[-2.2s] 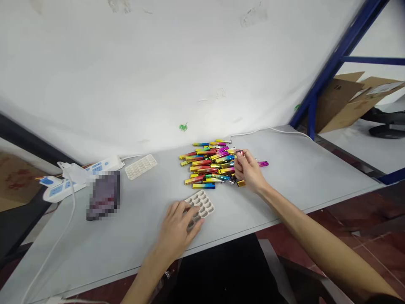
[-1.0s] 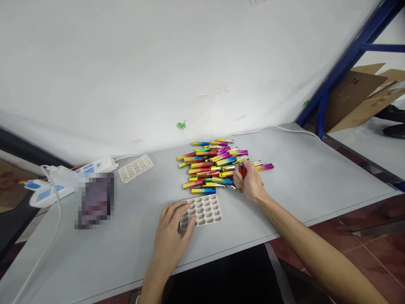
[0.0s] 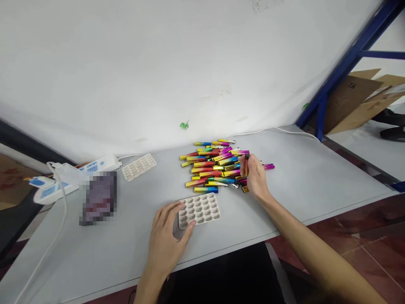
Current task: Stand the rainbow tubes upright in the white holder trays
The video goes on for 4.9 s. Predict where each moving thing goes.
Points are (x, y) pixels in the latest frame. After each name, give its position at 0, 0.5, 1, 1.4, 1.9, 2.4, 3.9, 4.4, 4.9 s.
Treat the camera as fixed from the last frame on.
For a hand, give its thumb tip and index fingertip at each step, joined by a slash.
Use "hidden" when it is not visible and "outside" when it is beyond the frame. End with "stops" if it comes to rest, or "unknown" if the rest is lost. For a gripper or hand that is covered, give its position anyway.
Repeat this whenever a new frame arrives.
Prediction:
red-gold tube: (244, 167) (182, 197) (184, 202) stops
blue-gold tube: hidden hidden hidden (237, 179) (236, 166) (239, 167) (212, 186) (193, 200) (193, 200)
left hand: (189, 220)/(186, 205) (190, 227)/(191, 215) (190, 226)/(191, 216) (191, 223)/(186, 214) (196, 227)/(192, 207) stops
right hand: (249, 155)/(241, 165) (180, 199)/(180, 189) (195, 191)/(197, 185) (233, 182)/(235, 179) (237, 150)/(233, 169) (238, 155)/(235, 164) (208, 184)/(210, 179) (189, 204)/(192, 194) (219, 175)/(217, 171)

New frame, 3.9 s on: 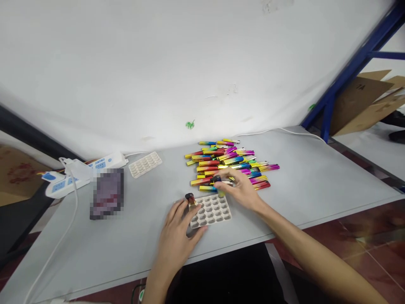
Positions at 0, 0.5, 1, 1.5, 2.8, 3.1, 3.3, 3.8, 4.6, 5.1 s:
blue-gold tube: (218, 184) (198, 198) stops
left hand: (201, 224)/(199, 206) (201, 224)/(199, 207) (201, 224)/(200, 205) (201, 224)/(199, 206) (202, 227)/(195, 209) (143, 188)/(133, 186) (135, 182)/(124, 181) (158, 203)/(157, 201) (152, 194)/(145, 189) (153, 195)/(150, 190)
right hand: (215, 182)/(217, 178) (195, 202)/(198, 192) (224, 174)/(222, 170) (227, 158)/(226, 161) unknown

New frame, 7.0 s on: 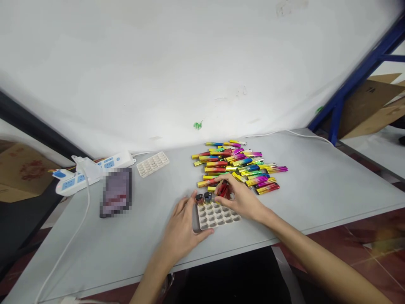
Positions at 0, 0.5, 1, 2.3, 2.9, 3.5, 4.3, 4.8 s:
red-gold tube: (223, 190) (216, 197) (217, 195) (209, 200) stops
left hand: (210, 229)/(198, 193) (210, 229)/(199, 194) (210, 229)/(200, 197) (209, 229)/(200, 199) (204, 229)/(193, 189) (202, 230)/(189, 194) stops
right hand: (216, 198)/(217, 184) (207, 205)/(214, 194) (214, 198)/(214, 192) (224, 200)/(203, 173) (227, 195)/(227, 190) (221, 186)/(225, 182) (233, 183)/(236, 181) (229, 189)/(230, 184)

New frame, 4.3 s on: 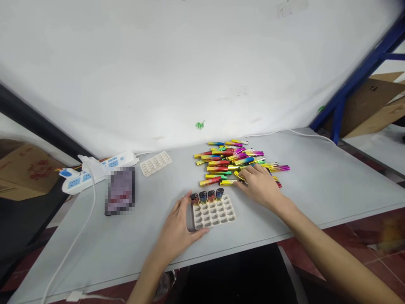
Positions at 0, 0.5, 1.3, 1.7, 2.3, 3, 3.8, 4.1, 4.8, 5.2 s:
silver-gold tube: hidden hidden (240, 177) (242, 176) (218, 205) (196, 201) (196, 206) stops
left hand: (204, 226)/(190, 191) (205, 226)/(190, 191) (204, 226)/(190, 192) (205, 227)/(190, 192) (207, 228)/(190, 191) (201, 228)/(185, 190) (147, 203)/(133, 199) (147, 204)/(133, 198) (195, 230)/(185, 200) (206, 226)/(191, 190)
right hand: (235, 181)/(238, 180) (231, 187)/(232, 182) (240, 184)/(242, 179) (242, 178)/(239, 175) (220, 209)/(219, 202) (193, 207)/(194, 206) (216, 195)/(211, 187) (245, 178)/(238, 175) (248, 195)/(246, 189) (248, 198)/(242, 196)

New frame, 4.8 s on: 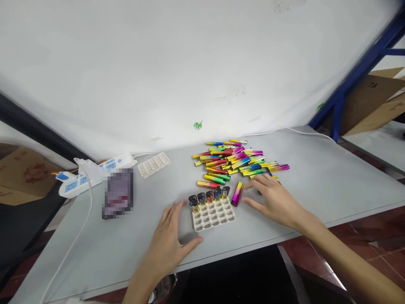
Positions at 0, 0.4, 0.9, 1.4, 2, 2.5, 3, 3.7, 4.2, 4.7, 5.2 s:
magenta-gold tube: (237, 193) (241, 198) (206, 205) stops
green-gold tube: (219, 175) (219, 175) (219, 175) (219, 175) (225, 177) (246, 175) (228, 197) hidden hidden (227, 197) (227, 197)
green-gold tube: (215, 179) (215, 179) (215, 179) (215, 179) (212, 177) (187, 179) (166, 180) (212, 212) (212, 200) stops
red-gold tube: (208, 184) (208, 184) (208, 184) (208, 184) (206, 181) (181, 183) (158, 189) (196, 234) (184, 222) (197, 217) (198, 219)
red-gold tube: hidden hidden hidden hidden hidden hidden hidden hidden hidden (218, 173) (236, 176)
left hand: (195, 232)/(184, 201) (205, 228)/(190, 191) (207, 234)/(189, 192) (191, 225)/(192, 192) (203, 184)/(210, 178) (177, 189)/(183, 184) (167, 189)/(167, 184) (203, 228)/(203, 212) (191, 222)/(185, 210) (198, 219)/(192, 213) (197, 219)/(193, 217)
right hand: (248, 196)/(246, 189) (248, 198)/(241, 197) (205, 213)/(207, 203) (212, 206)/(221, 209) (224, 185)/(221, 178) (252, 177)/(249, 167) (234, 197)/(226, 194) (217, 217)/(210, 203) (213, 207)/(210, 201) (220, 175)/(218, 172) (241, 179)/(236, 168)

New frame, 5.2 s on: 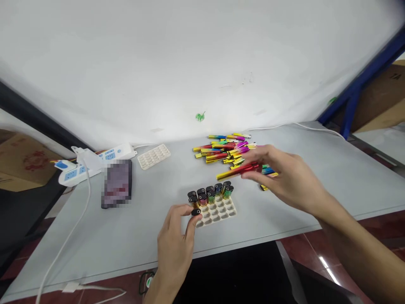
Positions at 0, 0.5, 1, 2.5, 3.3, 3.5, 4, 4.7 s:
red-gold tube: (238, 171) (222, 194) (219, 194) (220, 194) (220, 194) (220, 194) (220, 194) hidden
magenta-gold tube: hidden hidden hidden (259, 166) (231, 197) (230, 197) (230, 202) hidden
bunch of red and gold tubes: hidden hidden (212, 151) (194, 153) (181, 177) (183, 178) (191, 178) (197, 203)
left hand: (195, 213)/(191, 211) (189, 197)/(178, 189) (219, 159)/(219, 154) (199, 156)/(200, 148) (185, 182)/(181, 164) (187, 183)/(183, 166) (195, 182)/(193, 168) (198, 206)/(197, 194)
right hand: (243, 173)/(238, 162) (226, 193)/(224, 196) (223, 193)/(223, 197) (256, 168)/(253, 156) (233, 202)/(237, 201) (235, 199)/(240, 200) (222, 187)/(218, 174) (229, 208)/(217, 201)

